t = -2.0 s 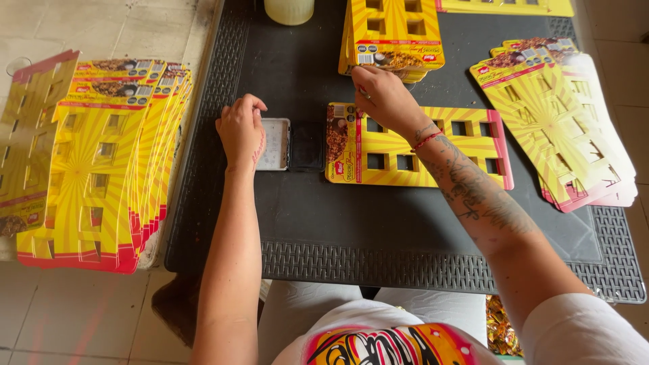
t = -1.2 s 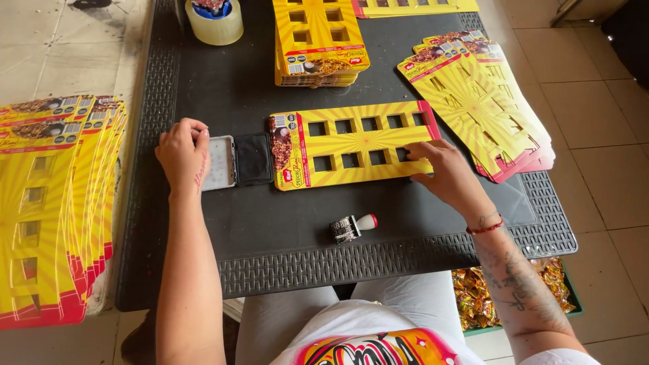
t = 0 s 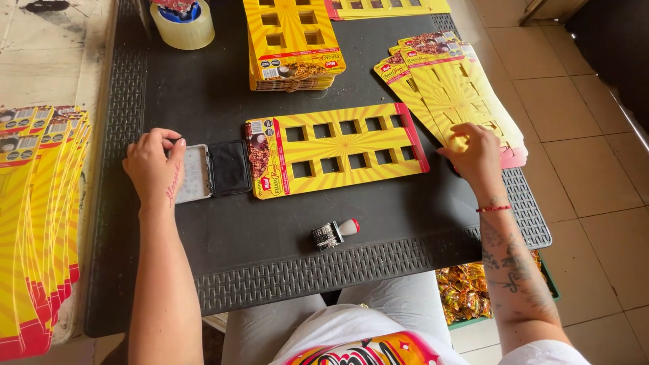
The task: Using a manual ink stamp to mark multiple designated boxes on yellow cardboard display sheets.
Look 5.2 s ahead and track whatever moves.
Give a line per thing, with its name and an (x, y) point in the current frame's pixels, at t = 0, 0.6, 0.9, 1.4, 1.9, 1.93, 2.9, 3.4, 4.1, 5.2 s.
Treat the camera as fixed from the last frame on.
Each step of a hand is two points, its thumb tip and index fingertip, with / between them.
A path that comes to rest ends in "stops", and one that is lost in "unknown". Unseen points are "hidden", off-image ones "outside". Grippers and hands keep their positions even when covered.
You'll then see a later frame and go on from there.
date stamp with red-tipped handle: (334, 233) (334, 233) (334, 233) (325, 209) (310, 175) (308, 173) (279, 110) (282, 110) (279, 109) (322, 219)
right hand: (441, 151)/(453, 131) (443, 139)/(452, 126) (450, 130)/(460, 121) (321, 215)/(328, 204) (201, 171)/(193, 168) (203, 172)/(195, 168) (270, 111)/(275, 109) (273, 111)/(278, 111) (273, 110)/(278, 108) (378, 184)/(381, 155)

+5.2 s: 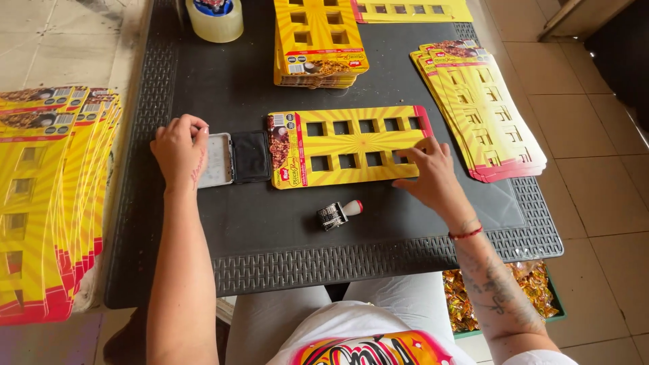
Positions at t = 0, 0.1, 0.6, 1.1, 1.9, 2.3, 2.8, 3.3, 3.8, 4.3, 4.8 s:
date stamp with red-tipped handle: (339, 214) (339, 214) (339, 214) (339, 214) (337, 213) (288, 156) (298, 126) (308, 99) (306, 104) stops
yellow cardboard display sheet: (352, 146) (351, 147) (352, 147) (447, 71) (477, 112) stops
right hand: (396, 184)/(401, 156) (400, 184)/(402, 166) (408, 179)/(405, 166) (496, 139)/(508, 126) (346, 218)/(341, 205) (276, 146)/(281, 148) (250, 152)/(242, 150) (301, 102)/(301, 100) stops

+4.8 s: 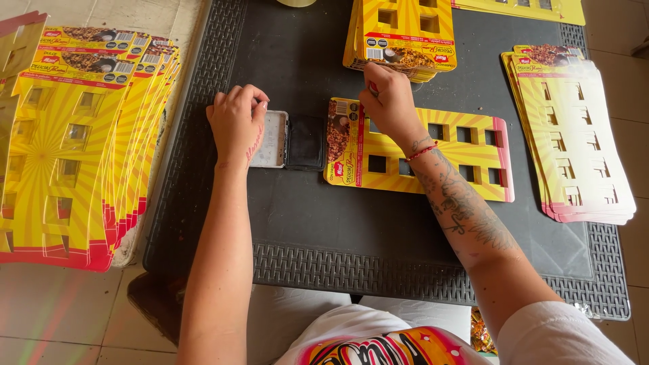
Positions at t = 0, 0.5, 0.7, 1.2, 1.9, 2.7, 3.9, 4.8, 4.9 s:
date stamp with red-tipped handle: (372, 92) (394, 91) (396, 165) (380, 227) (380, 227) (382, 221) hidden hidden hidden
yellow cardboard display sheet: (419, 149) (419, 149) (419, 149) (416, 149) (571, 81) (568, 137) stops
right hand: (371, 92)/(379, 92) (397, 84)/(404, 85) (425, 173)/(405, 161) (460, 199)/(465, 177) (598, 176)/(619, 166) (396, 227)/(395, 218) (287, 135)/(284, 135) (369, 93)/(375, 97) (368, 94)/(374, 96)

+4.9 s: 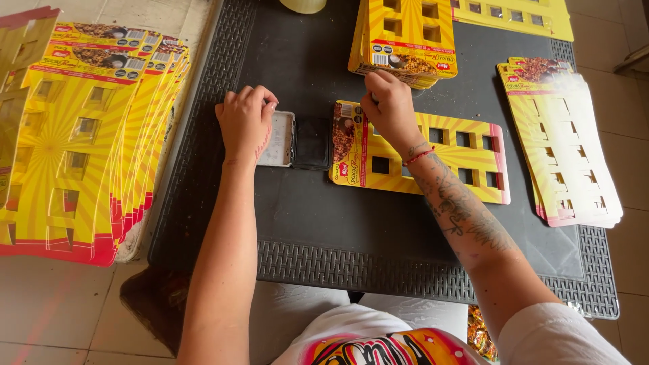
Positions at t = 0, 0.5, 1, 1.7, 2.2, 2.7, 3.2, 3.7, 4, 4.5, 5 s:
date stamp with red-tipped handle: hidden (374, 99) (374, 99) (394, 222) (390, 230) (390, 230) (390, 230) (384, 186) (300, 136) (389, 100) (380, 99)
yellow cardboard display sheet: (420, 151) (420, 151) (420, 151) (420, 151) (412, 152) (522, 123) (564, 142) (553, 147) stops
right hand: (374, 96)/(381, 98) (375, 94)/(382, 97) (375, 95)/(380, 99) (403, 226)/(398, 217) (459, 199)/(463, 184) (553, 191)/(573, 178) (524, 182)/(559, 168) (382, 185)/(389, 182) (289, 137)/(293, 133) (388, 92)/(391, 94) (374, 98)/(383, 100)

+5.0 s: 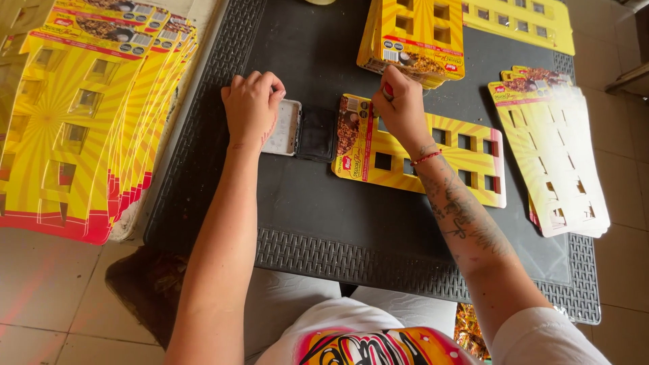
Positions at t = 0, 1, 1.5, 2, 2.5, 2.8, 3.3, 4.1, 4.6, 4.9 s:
date stamp with red-tipped handle: (388, 95) (384, 95) (417, 94) (379, 221) (379, 221) (379, 221) (379, 221) (379, 221) (377, 218) (369, 142)
yellow cardboard display sheet: (419, 149) (419, 149) (419, 149) (419, 149) (417, 150) (514, 128) (547, 147) (562, 151) stops
right hand: (383, 94)/(393, 96) (381, 92)/(388, 95) (429, 79)/(435, 81) (424, 204)/(437, 179) (471, 196)/(474, 176) (568, 187)/(587, 181) (535, 187)/(550, 186) (538, 180)/(572, 176) (399, 225)/(398, 209) (365, 140)/(369, 131)

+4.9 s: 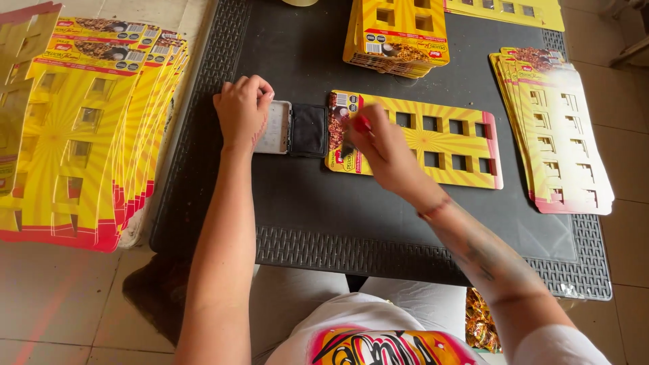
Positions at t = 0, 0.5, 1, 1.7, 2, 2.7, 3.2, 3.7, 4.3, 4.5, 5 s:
date stamp with red-tipped handle: (354, 135) (294, 127) (374, 88) (365, 90) (369, 91) (380, 89) (373, 217) (373, 217) (373, 217) (373, 217) (363, 182)
yellow cardboard display sheet: (416, 139) (416, 139) (416, 139) (416, 139) (416, 139) (416, 139) (416, 139) (418, 143) outside (578, 136) (560, 141)
right hand: (349, 133)/(351, 124) (288, 117)/(288, 112) (373, 78)/(376, 75) (360, 85)/(363, 84) (365, 85)/(367, 83) (377, 80)/(384, 74) (411, 190)/(417, 171) (447, 182)/(444, 157) (592, 161)/(606, 145) (537, 162)/(556, 150) (374, 185)/(375, 170)

